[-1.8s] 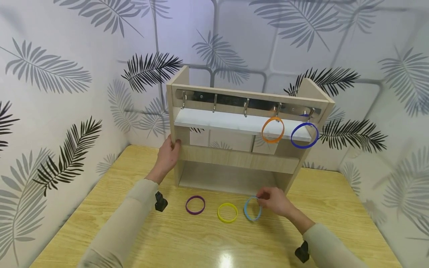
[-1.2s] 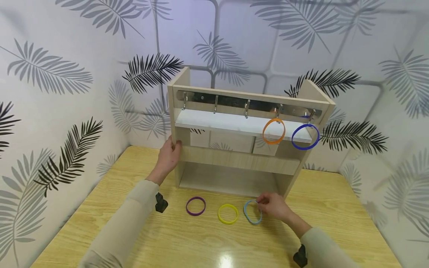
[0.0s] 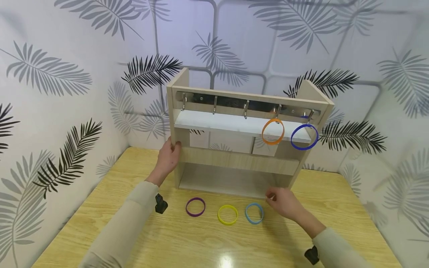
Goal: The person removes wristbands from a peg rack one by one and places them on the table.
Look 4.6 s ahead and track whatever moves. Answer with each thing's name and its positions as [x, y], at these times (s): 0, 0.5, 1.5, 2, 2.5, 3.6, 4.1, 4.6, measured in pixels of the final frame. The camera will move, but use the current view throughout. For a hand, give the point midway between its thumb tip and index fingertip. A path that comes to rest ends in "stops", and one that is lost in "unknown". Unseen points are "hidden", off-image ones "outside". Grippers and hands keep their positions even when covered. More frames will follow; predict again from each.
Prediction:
right hand: [263, 193] [264, 183] [268, 168] [272, 161] [274, 158] [278, 137] [278, 124] [274, 123]

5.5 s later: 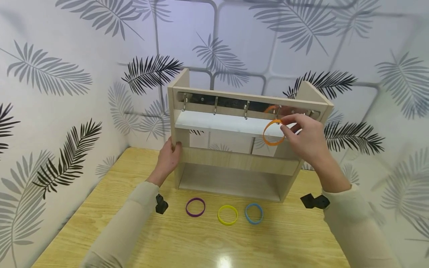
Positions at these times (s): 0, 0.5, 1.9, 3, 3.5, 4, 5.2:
orange wristband: [274, 132] [272, 145] [277, 192] [281, 203] [279, 204] stops
right hand: [277, 125] [277, 137] [276, 181] [280, 189] [278, 190] stops

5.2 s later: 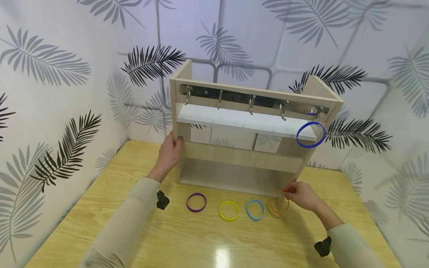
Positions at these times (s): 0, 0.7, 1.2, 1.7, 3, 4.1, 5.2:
orange wristband: [280, 203] [285, 208] [281, 211] [279, 213] stops
right hand: [279, 188] [283, 192] [279, 195] [277, 197] [283, 191] [305, 164] [316, 145]

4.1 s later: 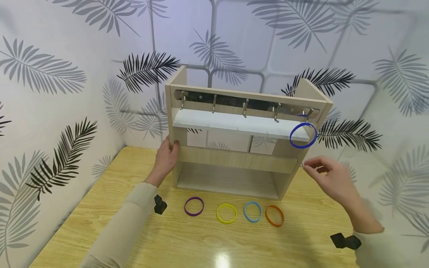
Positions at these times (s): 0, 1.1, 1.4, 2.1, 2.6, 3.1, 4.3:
right hand: [298, 164] [308, 145] [311, 142] [308, 143] [306, 144] [300, 150] [308, 131]

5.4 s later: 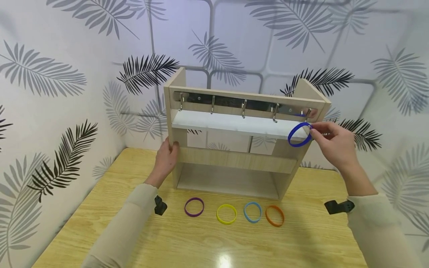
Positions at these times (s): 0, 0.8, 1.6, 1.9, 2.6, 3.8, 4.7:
dark blue wristband: [300, 134] [301, 136] [298, 151] [298, 167] [296, 192] [298, 208] [294, 208]
right hand: [304, 129] [305, 128] [303, 144] [300, 158] [297, 181] [298, 194] [294, 195]

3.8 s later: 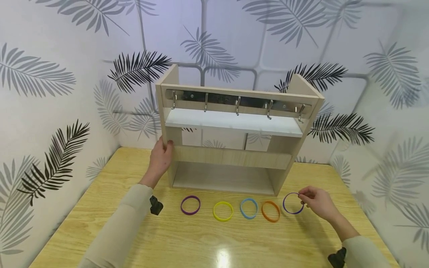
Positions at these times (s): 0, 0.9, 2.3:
right hand: [293, 190] [289, 191] [290, 198]

